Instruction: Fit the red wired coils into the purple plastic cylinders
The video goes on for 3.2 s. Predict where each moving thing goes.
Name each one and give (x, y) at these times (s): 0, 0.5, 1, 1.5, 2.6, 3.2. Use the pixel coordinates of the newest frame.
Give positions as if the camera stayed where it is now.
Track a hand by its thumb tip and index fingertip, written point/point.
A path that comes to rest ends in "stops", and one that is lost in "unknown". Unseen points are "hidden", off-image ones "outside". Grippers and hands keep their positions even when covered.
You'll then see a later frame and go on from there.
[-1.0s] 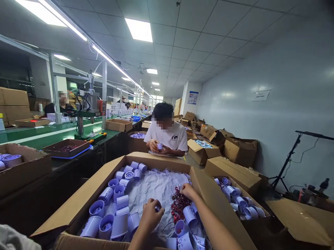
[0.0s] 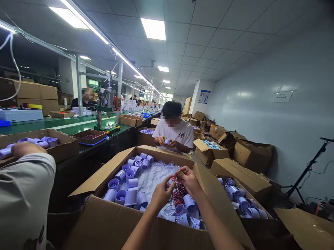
red wired coil: (174, 178) (171, 182) (169, 183) (171, 185) (175, 191) (172, 191)
left hand: (174, 182)/(173, 177) (170, 183)/(170, 181) (168, 184)/(168, 183) (169, 188)/(171, 185) (170, 193)/(173, 190) (169, 192)/(171, 190)
right hand: (178, 170)/(181, 172) (176, 176)/(176, 177) (172, 185)/(170, 187) (176, 186)/(177, 187) (179, 192)/(179, 192) (174, 200)/(177, 201)

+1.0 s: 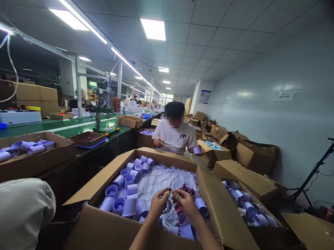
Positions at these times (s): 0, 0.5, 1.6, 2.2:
red wired coil: (171, 190) (173, 192) (177, 199) (174, 199)
left hand: (169, 191)/(170, 189) (171, 195)/(173, 191) (172, 201)/(175, 197) (171, 200)/(173, 197)
right hand: (174, 192)/(171, 194) (179, 193)/(179, 195) (181, 201)/(182, 201) (176, 210)/(180, 211)

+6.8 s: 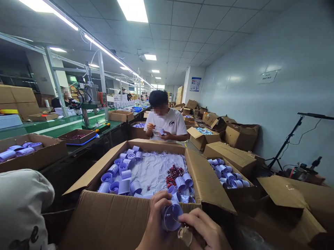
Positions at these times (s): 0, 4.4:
left hand: (176, 220)/(170, 206) (132, 229)/(135, 233)
right hand: (182, 232)/(177, 220) outside/(123, 217)

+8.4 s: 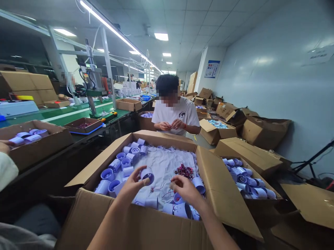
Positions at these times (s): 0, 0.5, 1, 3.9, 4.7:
purple plastic cylinder: (147, 176) (130, 187) (141, 190) (166, 194) (167, 199)
red wired coil: (152, 190) (157, 183) (164, 175) (171, 202) hidden
left hand: (150, 178)/(147, 168) (125, 181)/(127, 177) (138, 182)/(144, 177) (157, 198)/(163, 179) (153, 202)/(161, 183)
right hand: (167, 187)/(170, 184) (143, 191)/(151, 193) (165, 178)/(165, 171) (171, 203)/(170, 197) (168, 198)/(173, 185)

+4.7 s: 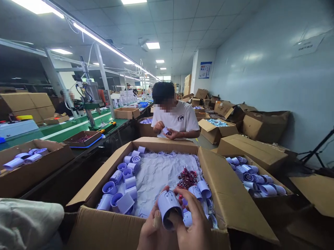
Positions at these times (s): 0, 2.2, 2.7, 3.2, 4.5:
purple plastic cylinder: (170, 209) hidden (194, 215) (219, 240) (223, 230)
red wired coil: hidden hidden (194, 217) (221, 242) hidden

